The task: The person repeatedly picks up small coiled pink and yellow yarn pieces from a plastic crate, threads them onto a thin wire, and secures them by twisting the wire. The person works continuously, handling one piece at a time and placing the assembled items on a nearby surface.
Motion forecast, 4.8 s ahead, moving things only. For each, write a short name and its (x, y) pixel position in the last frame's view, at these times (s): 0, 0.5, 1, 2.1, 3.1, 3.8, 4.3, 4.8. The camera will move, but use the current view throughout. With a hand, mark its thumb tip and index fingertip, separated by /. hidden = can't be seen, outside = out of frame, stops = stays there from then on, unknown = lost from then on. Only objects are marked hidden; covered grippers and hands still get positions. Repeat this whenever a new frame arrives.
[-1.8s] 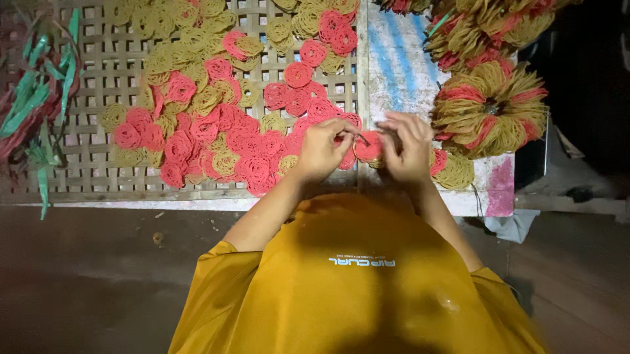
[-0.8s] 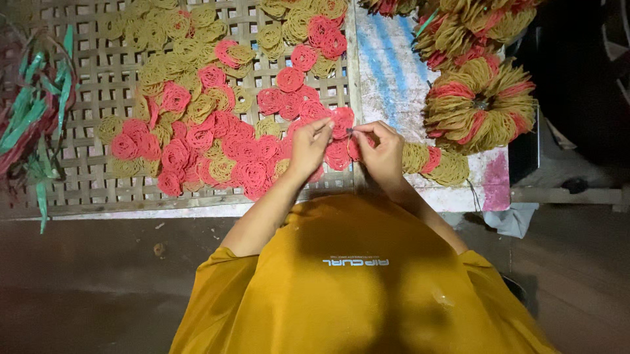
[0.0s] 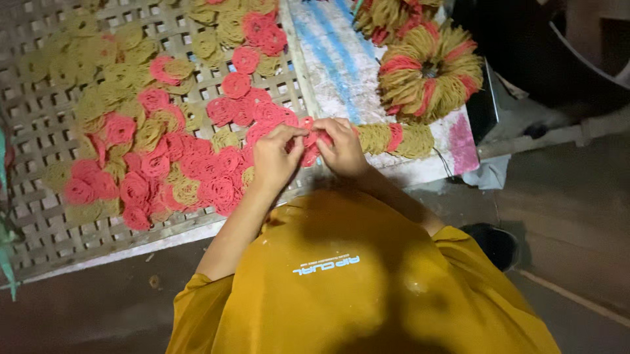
wire strung with yellow and pink coils: (379, 138) (386, 135) (386, 138) (394, 134) (384, 134) (384, 132) (389, 125) (366, 124)
pink coil: (308, 132) (326, 141) hidden hidden hidden hidden hidden hidden
yellow coil: hidden hidden hidden hidden (252, 84) (316, 123) (328, 120) hidden
left hand: (301, 137)/(305, 132) (320, 128)/(316, 118) (335, 149)/(333, 135) (239, 92)/(227, 69) (245, 80)/(251, 71) (305, 130)/(314, 112) (303, 127)/(305, 119) (291, 128)/(285, 119)
right hand: (318, 138)/(315, 128) (326, 131)/(328, 121) (320, 138)/(319, 136) (331, 125)/(328, 122) (313, 121)/(312, 119) (315, 125)/(319, 119) (352, 113)/(340, 110) (304, 131)/(301, 122)

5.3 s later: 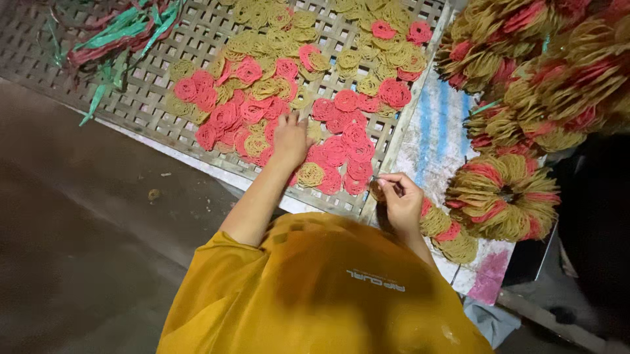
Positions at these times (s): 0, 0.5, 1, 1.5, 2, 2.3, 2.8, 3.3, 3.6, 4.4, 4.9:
wire strung with yellow and pink coils: (433, 220) (434, 227) (434, 227) (433, 227) (447, 239) (440, 232) (453, 243) (448, 235) (445, 235) (437, 233) (439, 235)
yellow coil: (312, 130) (358, 158) (377, 174) (378, 180) (395, 204) hidden hidden hidden hidden hidden hidden
yellow coil: hidden hidden hidden hidden hidden hidden hidden hidden (338, 95) (370, 179) (388, 188)
yellow coil: hidden hidden hidden hidden hidden hidden hidden hidden (340, 109) (348, 135) (348, 135)
bunch of yellow coils: (258, 39) (258, 39) (258, 39) (258, 39) (258, 39) (258, 39) (273, 29) (275, 66) (283, 64) (287, 78) (287, 78)
left hand: (311, 141)/(305, 120) (345, 151)/(352, 147) (364, 175)/(370, 165) (366, 179)/(374, 175) (389, 193)/(396, 182) (385, 188)/(392, 172) outside (325, 79)/(338, 65) (341, 101)/(341, 85) (364, 179)/(378, 173) (384, 179)/(389, 177)
right hand: (383, 181)/(381, 178) (376, 180)/(378, 177) (374, 183)/(376, 181) (376, 183)/(383, 180) (391, 204)/(407, 187) (391, 193)/(395, 193) (418, 208)/(418, 205) (409, 190)/(410, 185) (394, 189)/(394, 184) (375, 188)/(378, 187) (395, 182)/(401, 182)

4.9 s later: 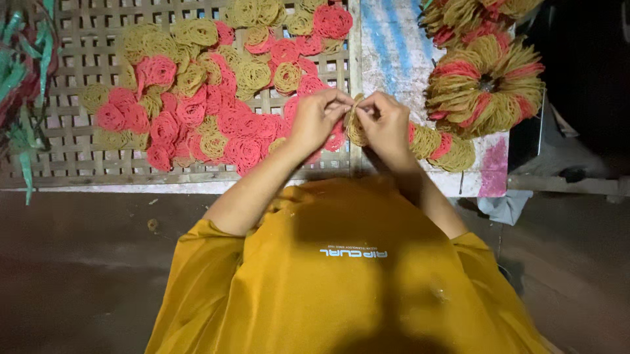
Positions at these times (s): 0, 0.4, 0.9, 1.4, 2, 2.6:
wire strung with yellow and pink coils: (421, 142) (436, 143) (424, 141) stops
yellow coil: (354, 116) (365, 127) (358, 128) hidden hidden hidden
yellow coil: (286, 78) (286, 78) (286, 78) (302, 85) (343, 109) (357, 120)
left hand: (346, 108)/(351, 104) (351, 107)/(351, 102) (339, 98)/(341, 92) (302, 85)/(303, 69) (339, 116)/(351, 107) (343, 109)/(349, 103)
right hand: (359, 107)/(365, 104) (388, 115)/(379, 108) (364, 107)/(364, 103) (353, 115)/(352, 109) (346, 114)/(353, 106) (370, 120)/(373, 106)

